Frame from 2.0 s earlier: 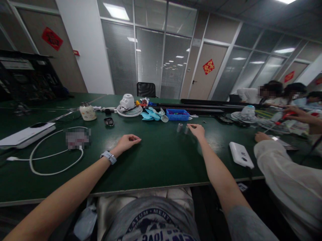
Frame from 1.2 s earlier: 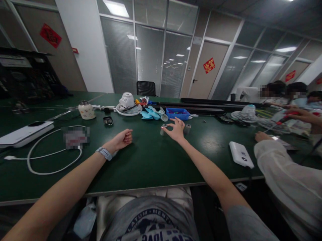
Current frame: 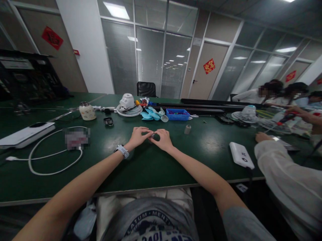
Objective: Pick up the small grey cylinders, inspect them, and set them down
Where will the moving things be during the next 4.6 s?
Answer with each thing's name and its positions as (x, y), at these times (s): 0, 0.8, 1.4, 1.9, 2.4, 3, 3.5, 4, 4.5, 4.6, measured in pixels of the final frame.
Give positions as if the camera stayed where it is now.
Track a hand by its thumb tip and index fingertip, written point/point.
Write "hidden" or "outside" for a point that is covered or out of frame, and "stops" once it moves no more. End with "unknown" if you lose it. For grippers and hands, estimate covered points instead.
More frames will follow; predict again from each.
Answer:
small grey metal cylinder: (151, 136) (152, 137) (179, 128) stops
left hand: (153, 134)/(153, 133) (142, 140)/(141, 138) (139, 135)/(140, 136) stops
right hand: (150, 139)/(153, 135) (149, 142)/(151, 136) (176, 129)/(180, 127) (162, 130)/(162, 124) (142, 147)/(139, 141) (177, 127)/(178, 123) (178, 126)/(178, 122) (178, 126)/(178, 122) (186, 126)/(189, 123) (183, 123)/(186, 118)

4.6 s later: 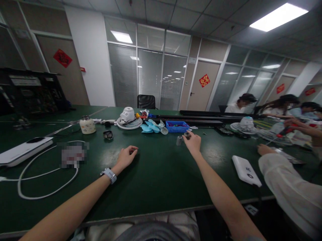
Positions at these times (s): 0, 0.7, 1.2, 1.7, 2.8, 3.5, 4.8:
small grey metal cylinder: (187, 137) (151, 152) (150, 153) (155, 151) (187, 141) stops
left hand: (137, 150)/(138, 149) (151, 151)/(150, 143) (142, 153)/(140, 146) (141, 150)/(140, 146) (138, 146)/(138, 146) (136, 144)/(134, 146) (138, 146)/(136, 147)
right hand: (183, 136)/(186, 131) (149, 157)/(150, 141) (148, 158)/(150, 145) (153, 149)/(153, 151) (186, 140)/(192, 134) (143, 159)/(143, 157) (177, 140)/(180, 138)

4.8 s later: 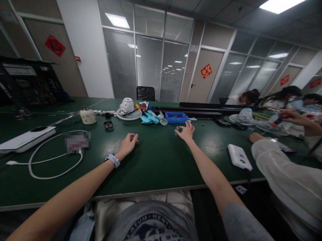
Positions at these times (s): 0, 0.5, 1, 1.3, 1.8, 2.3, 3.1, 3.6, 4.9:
small grey metal cylinder: (178, 131) (159, 135) (150, 143) (150, 142) (151, 142) (155, 138) (176, 130) stops
left hand: (138, 135)/(136, 136) (142, 137)/(140, 136) (151, 143)/(151, 140) (147, 136)/(144, 131) (144, 144)/(142, 137) (134, 138)/(139, 140) stops
right hand: (175, 130)/(179, 128) (156, 139)/(157, 132) (148, 148)/(147, 141) (148, 147)/(149, 139) (149, 146)/(150, 138) (155, 133)/(154, 135) (175, 130)/(177, 126) (142, 146)/(141, 142) (177, 125)/(175, 122)

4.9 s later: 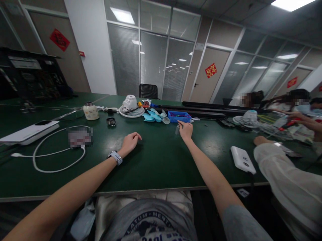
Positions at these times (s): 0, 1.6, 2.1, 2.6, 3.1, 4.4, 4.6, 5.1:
small grey metal cylinder: hidden (189, 131) (154, 138) (153, 142) (152, 142) (189, 131) stops
left hand: (137, 136)/(141, 140) (138, 138)/(142, 140) (145, 136)/(147, 134) (152, 140)/(152, 139) (146, 143)/(145, 143) (135, 139)/(137, 142) stops
right hand: (180, 124)/(178, 121) (187, 130)/(190, 127) (151, 143)/(153, 136) (148, 147)/(154, 144) (149, 146)/(153, 142) (186, 131)/(190, 129) (186, 127)/(192, 120) (144, 146)/(142, 142)

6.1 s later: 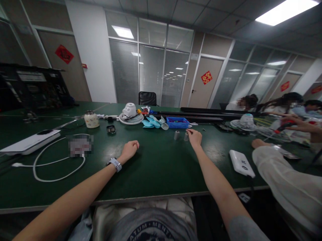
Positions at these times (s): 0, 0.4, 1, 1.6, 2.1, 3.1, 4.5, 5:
small grey metal cylinder: (177, 135) (177, 135) (177, 135) (156, 142) (152, 148) (153, 147) (156, 141) (160, 140)
left hand: (135, 146)/(138, 149) (135, 146)/(138, 149) (136, 146)/(138, 149) (142, 143)/(145, 143) (151, 147)/(152, 144) (146, 150)/(144, 146) (138, 143)/(141, 149) (138, 144)/(136, 151)
right hand: (188, 131)/(187, 130) (187, 131)/(187, 130) (175, 134)/(179, 133) (155, 143)/(157, 140) (149, 151)/(154, 149) (149, 150)/(156, 149) (155, 145)/(155, 139) (160, 136)/(160, 135)

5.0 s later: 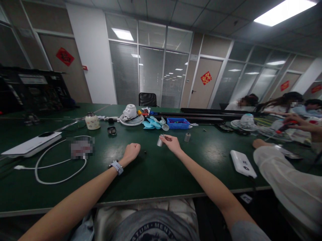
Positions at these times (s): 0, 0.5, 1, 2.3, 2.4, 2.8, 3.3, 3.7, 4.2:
small grey metal cylinder: (160, 141) (177, 136) stops
right hand: (161, 137)/(160, 136) (176, 135)/(177, 133) (157, 143)/(156, 136) (181, 132)/(179, 131) stops

